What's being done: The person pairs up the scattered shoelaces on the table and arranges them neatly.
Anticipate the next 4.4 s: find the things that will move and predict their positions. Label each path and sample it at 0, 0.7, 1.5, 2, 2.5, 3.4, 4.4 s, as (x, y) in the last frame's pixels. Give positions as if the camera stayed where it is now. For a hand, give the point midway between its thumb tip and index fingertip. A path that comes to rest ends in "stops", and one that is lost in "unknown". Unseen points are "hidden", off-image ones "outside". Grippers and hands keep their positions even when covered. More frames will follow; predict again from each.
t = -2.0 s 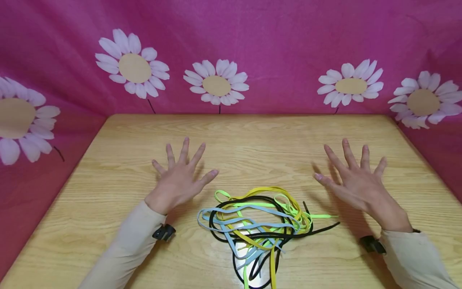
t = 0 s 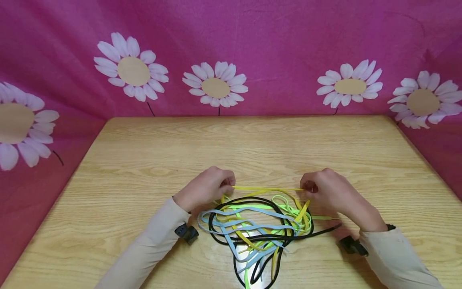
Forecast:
yellow shoelace: (267, 189) (267, 175) (265, 167) (261, 158) (257, 149) stops
left hand: (236, 187) (220, 172) (198, 161) (184, 154) (162, 143) stops
right hand: (301, 191) (319, 180) (338, 173) (345, 161) (359, 153) (357, 148) (354, 145)

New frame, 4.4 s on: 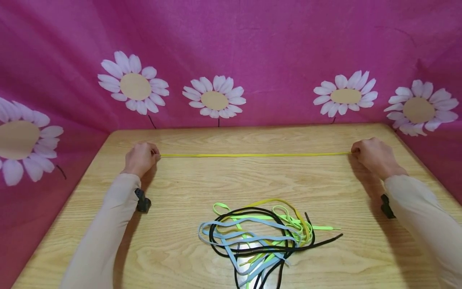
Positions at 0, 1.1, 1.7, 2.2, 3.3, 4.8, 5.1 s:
left hand: (165, 155) (165, 153) (164, 154) (164, 154) (160, 155) (237, 204) (240, 207)
right hand: (352, 152) (347, 149) (345, 147) (346, 150) (352, 152) (293, 203) (294, 203)

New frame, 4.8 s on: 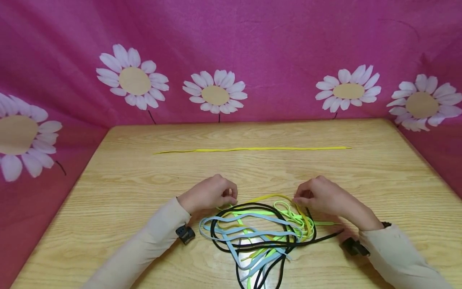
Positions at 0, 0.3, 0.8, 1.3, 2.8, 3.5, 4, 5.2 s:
yellow shoelace: (274, 195) (274, 195) (273, 185) (273, 184) (267, 175) (265, 164) (259, 166) (257, 155)
left hand: (239, 200) (242, 204) (251, 195) (251, 195) (218, 171) (194, 164) (179, 167) (165, 156)
right hand: (295, 200) (296, 200) (291, 184) (294, 183) (320, 181) (346, 167) (345, 165) (355, 151)

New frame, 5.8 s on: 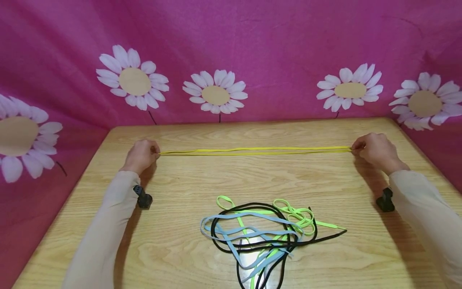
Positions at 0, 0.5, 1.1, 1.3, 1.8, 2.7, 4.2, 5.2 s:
neon green shoelace: (250, 212) (250, 212) (250, 212) (250, 212) (250, 212) (250, 212) (247, 213) (249, 193)
left hand: (164, 154) (162, 152) (163, 152) (163, 152) (162, 152) (161, 153) (233, 201) (247, 190)
right hand: (352, 150) (352, 148) (348, 146) (347, 146) (349, 146) (350, 146) (271, 204) (258, 191)

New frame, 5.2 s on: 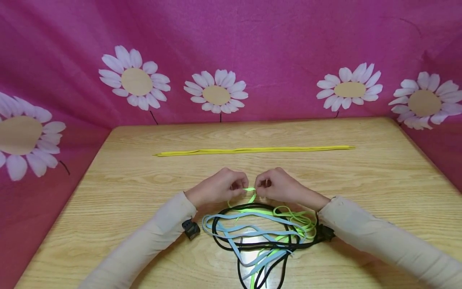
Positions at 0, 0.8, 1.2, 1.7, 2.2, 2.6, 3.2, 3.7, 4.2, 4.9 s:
neon green shoelace: (250, 192) (242, 169) (254, 165) (273, 172) (265, 161) (261, 164) (260, 165) (260, 165) stops
left hand: (247, 189) (222, 176) (207, 174) (185, 173) (165, 163) (163, 162) (163, 164) (162, 165) (160, 165) (193, 174)
right hand: (259, 190) (299, 159) (335, 153) (372, 166) (371, 165) (363, 162) (361, 161) (362, 161) (361, 160) (300, 166)

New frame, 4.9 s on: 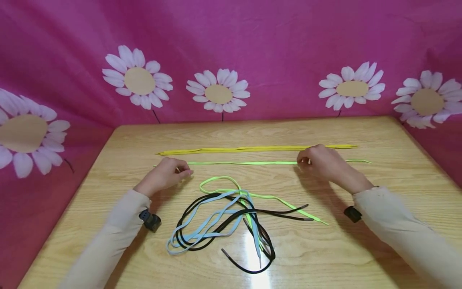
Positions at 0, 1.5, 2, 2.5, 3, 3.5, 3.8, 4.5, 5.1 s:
neon green shoelace: (230, 179) (232, 182) (231, 179) (232, 176) (243, 172) (254, 176) (260, 175) (261, 161) (261, 164)
left hand: (196, 173) (214, 182) (208, 179) (196, 176) (181, 173) (172, 173) (170, 173) (164, 160) (164, 164)
right hand: (302, 165) (266, 179) (268, 176) (290, 170) (322, 164) (349, 167) (358, 167) (365, 160) (364, 160)

